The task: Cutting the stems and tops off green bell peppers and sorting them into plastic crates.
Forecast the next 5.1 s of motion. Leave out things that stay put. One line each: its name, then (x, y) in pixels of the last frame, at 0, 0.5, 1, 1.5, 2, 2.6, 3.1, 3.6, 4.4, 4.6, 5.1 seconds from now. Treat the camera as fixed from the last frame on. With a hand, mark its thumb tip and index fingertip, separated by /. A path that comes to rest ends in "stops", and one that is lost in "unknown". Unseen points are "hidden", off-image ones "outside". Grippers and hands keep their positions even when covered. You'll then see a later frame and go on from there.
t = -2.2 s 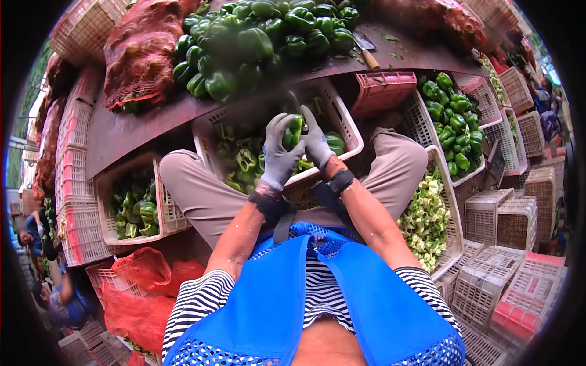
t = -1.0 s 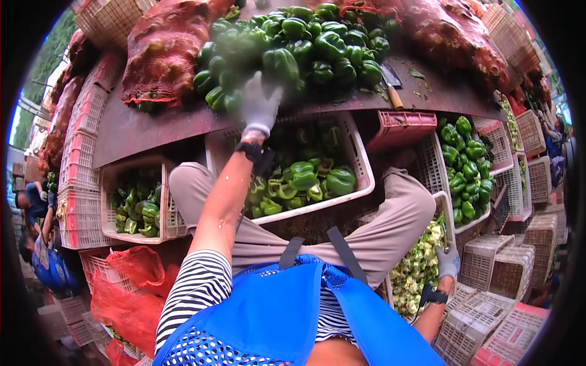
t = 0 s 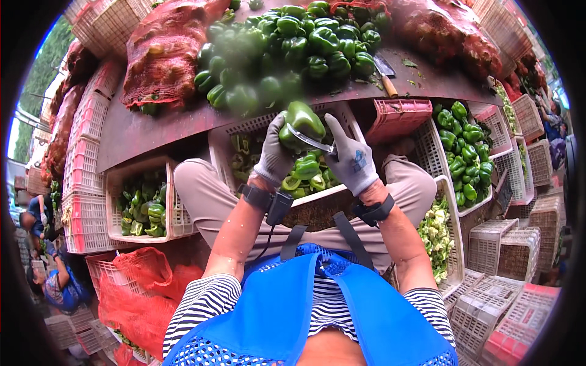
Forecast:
curved paring knife: (311, 142) (308, 164) (307, 156) (307, 148) (306, 140) (315, 141) (355, 132) (329, 138) (430, 212) (448, 229) (409, 145)
green bell pepper: (302, 125) (304, 153) (298, 162) (291, 157) (304, 168) (294, 152) (292, 118) hidden hidden hidden hidden
green bell pepper: (269, 90) (269, 90) (269, 90) (269, 90) (269, 90) (269, 90) (269, 90) (269, 90) (269, 90) (272, 86) (283, 85)
left hand: (278, 114)/(299, 113) (289, 144)/(305, 143) (282, 151)/(297, 149) (283, 157)/(282, 140) (304, 184)/(304, 149) (292, 153)/(289, 137) (304, 121)/(293, 105) (330, 154)/(330, 154) (309, 122)/(297, 103) (283, 98)/(280, 77) (270, 76)/(278, 73)
right hand: (332, 151)/(330, 114) (324, 165)/(319, 134) (316, 164)/(309, 138) (333, 173)/(334, 172) (299, 165)/(297, 151) (303, 161)/(314, 137) (339, 165)/(343, 132) (322, 166)/(338, 136) (432, 188)/(457, 175) (443, 239)/(459, 228) (402, 164)/(417, 145)

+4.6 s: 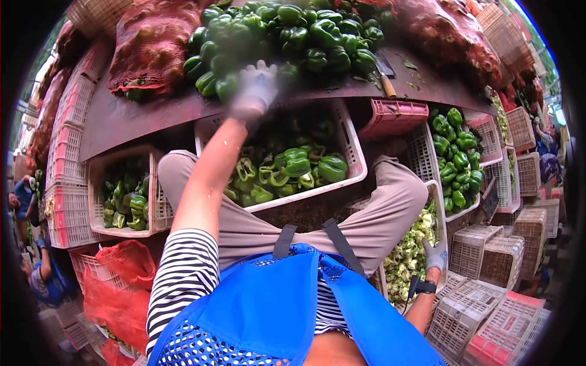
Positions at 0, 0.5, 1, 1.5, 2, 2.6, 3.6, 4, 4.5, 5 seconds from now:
curved paring knife: (434, 231) (404, 148) (328, 145) hidden hidden (293, 144) (317, 137) (294, 172) (330, 122) (434, 216)
green bell pepper: (263, 77) (276, 77) (310, 127) (300, 135) (294, 145) (293, 147) (281, 155) (291, 166) (291, 156) (321, 138)
left hand: (273, 90)/(272, 68) (263, 67)/(271, 64) (296, 116)/(308, 114) (289, 133)/(295, 130) (284, 142)/(285, 140) (289, 152)/(281, 144) (272, 142)/(281, 142) (286, 152)/(298, 156) (275, 141)/(286, 143) (322, 143)/(317, 126)
right hand: (428, 240)/(445, 231) (395, 167)/(411, 149) (331, 150)/(334, 114) (317, 150)/(320, 115) (302, 156)/(305, 137) (293, 167)/(298, 156) (313, 157)/(319, 140) (302, 174)/(298, 157) (317, 137)/(315, 144) (430, 228)/(434, 225)

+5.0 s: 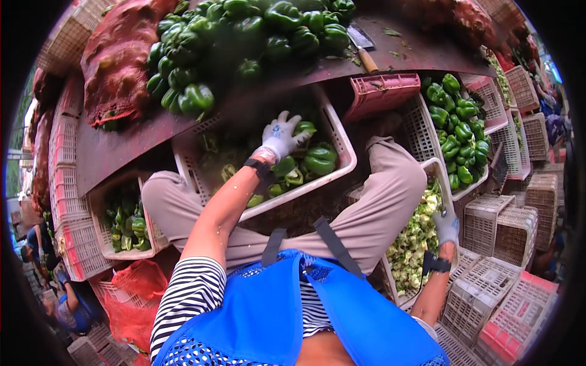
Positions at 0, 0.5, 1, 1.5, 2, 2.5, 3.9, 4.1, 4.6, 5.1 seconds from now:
curved paring knife: (440, 199) (433, 205) (325, 137) (295, 139) (363, 129) hidden (274, 153) (283, 153) (292, 133) (300, 115)
green bell pepper: (196, 100) (196, 100) (196, 100) (196, 100) (196, 100) (196, 100) (268, 141) (268, 141) (268, 152) (259, 152)
green pepper piece with core: hidden hidden (305, 132) (305, 150) (288, 168) hidden hidden hidden hidden hidden
left hand: (305, 135)/(298, 118) (310, 101)/(308, 92) (300, 150)/(298, 134) (297, 163)/(298, 151) (279, 177)/(277, 168) (286, 139)/(279, 122) (248, 133)/(269, 129) (252, 138)/(268, 132) (248, 150)/(264, 146) (253, 160)/(245, 134)
right hand: (437, 213)/(442, 209) (429, 212)/(432, 208) (315, 145)/(316, 121) (305, 165)/(308, 151) (338, 148)/(348, 145) (437, 219)/(445, 214) (294, 159)/(286, 124) (297, 155)/(292, 122) (294, 155)/(286, 128) (290, 131)/(296, 128)

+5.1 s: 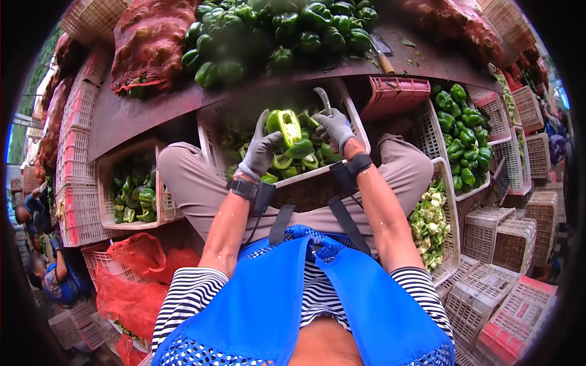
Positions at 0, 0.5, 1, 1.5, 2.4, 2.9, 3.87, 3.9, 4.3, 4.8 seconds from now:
curved paring knife: (324, 102) (310, 105) (313, 105) (337, 111) (320, 120) (447, 181) (302, 117) (302, 117) (312, 113) (320, 110)
green bell pepper: (285, 128) (303, 127) (297, 124) (278, 120) hidden hidden hidden hidden hidden hidden
green bell pepper: (230, 71) (230, 71) (230, 71) (230, 71) (230, 71) (223, 69) (291, 108) (292, 108) (300, 119) (282, 124)
left hand: (281, 133)/(274, 111) (317, 152)/(301, 111) (306, 138)/(292, 110) (265, 112)/(276, 102) (312, 137)/(311, 130) (242, 64)/(231, 64) (278, 97)/(297, 98) (279, 99)/(299, 100) (284, 113)/(299, 111) (274, 112)/(289, 110)
right hand: (314, 115)/(319, 114) (300, 128)/(304, 109) (297, 129)/(316, 99) (323, 134)/(343, 100) (309, 141)/(335, 110) (448, 189)/(470, 173) (318, 128)/(318, 91) (319, 129)/(319, 92) (316, 130)/(313, 99) (313, 126)/(327, 118)

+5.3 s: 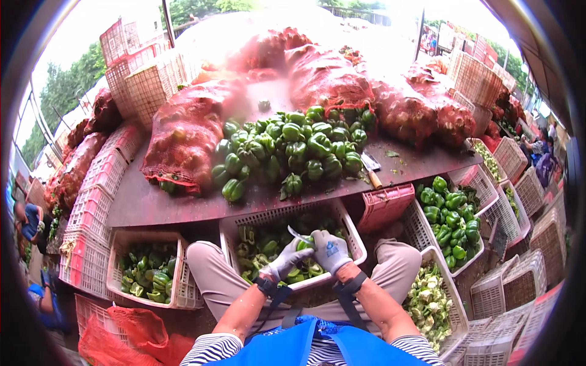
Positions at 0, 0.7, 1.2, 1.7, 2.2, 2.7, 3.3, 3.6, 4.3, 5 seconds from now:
curved paring knife: (299, 235) (370, 219) (439, 278) (345, 221) (328, 238) (320, 247) (310, 243) (298, 227) (305, 235) (307, 253)
green bell pepper: (291, 186) (291, 186) (291, 179) (304, 207) (316, 228) (316, 240) (312, 238) (309, 241) (306, 249) (311, 251)
left hand: (313, 251)/(313, 238) (300, 254)/(301, 233) (293, 190)/(289, 170) (288, 205)/(304, 201) (322, 238)/(326, 224) (324, 250)/(327, 238) (314, 248)/(321, 237) (312, 255)/(317, 241) (312, 268)/(305, 229) (315, 258)/(320, 231)
right hand: (311, 247)/(316, 239) (366, 238)/(367, 234) (433, 289)/(442, 286) (351, 228)/(354, 205) (338, 239)/(336, 212) (335, 249)/(330, 221) (324, 238)/(321, 213) (316, 241)/(313, 215) (310, 254)/(311, 241) (322, 257)/(316, 243)

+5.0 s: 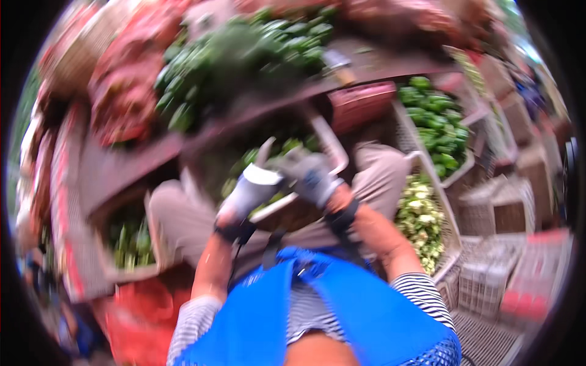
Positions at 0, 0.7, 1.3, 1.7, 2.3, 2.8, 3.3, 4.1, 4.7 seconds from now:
curved paring knife: (264, 176) (266, 165) (263, 160) (287, 146) (454, 197) (395, 167) (294, 128) (258, 149) (269, 141)
green bell pepper: (263, 173) (264, 173) (265, 176) (260, 173) (234, 159) (249, 164) (243, 166) (243, 166) hidden
green bell pepper: (181, 117) (181, 117) (181, 117) (181, 117) (181, 117) (181, 117) (166, 123) (229, 135) (258, 162)
left hand: (275, 179)/(273, 146) (268, 184)/(269, 165) (262, 191)/(272, 173) (265, 186)/(271, 170) (238, 165)/(238, 154) (257, 176)/(253, 159) (182, 128)/(166, 115) (216, 135)/(228, 131) (243, 165)/(256, 162)
right hand: (283, 177)/(271, 162) (276, 182)/(283, 172) (269, 184)/(272, 182) (277, 170)/(274, 166) (442, 203)/(447, 206) (438, 174)/(439, 166) (295, 151)/(291, 146) (271, 157)/(265, 131) (273, 164)/(261, 138)

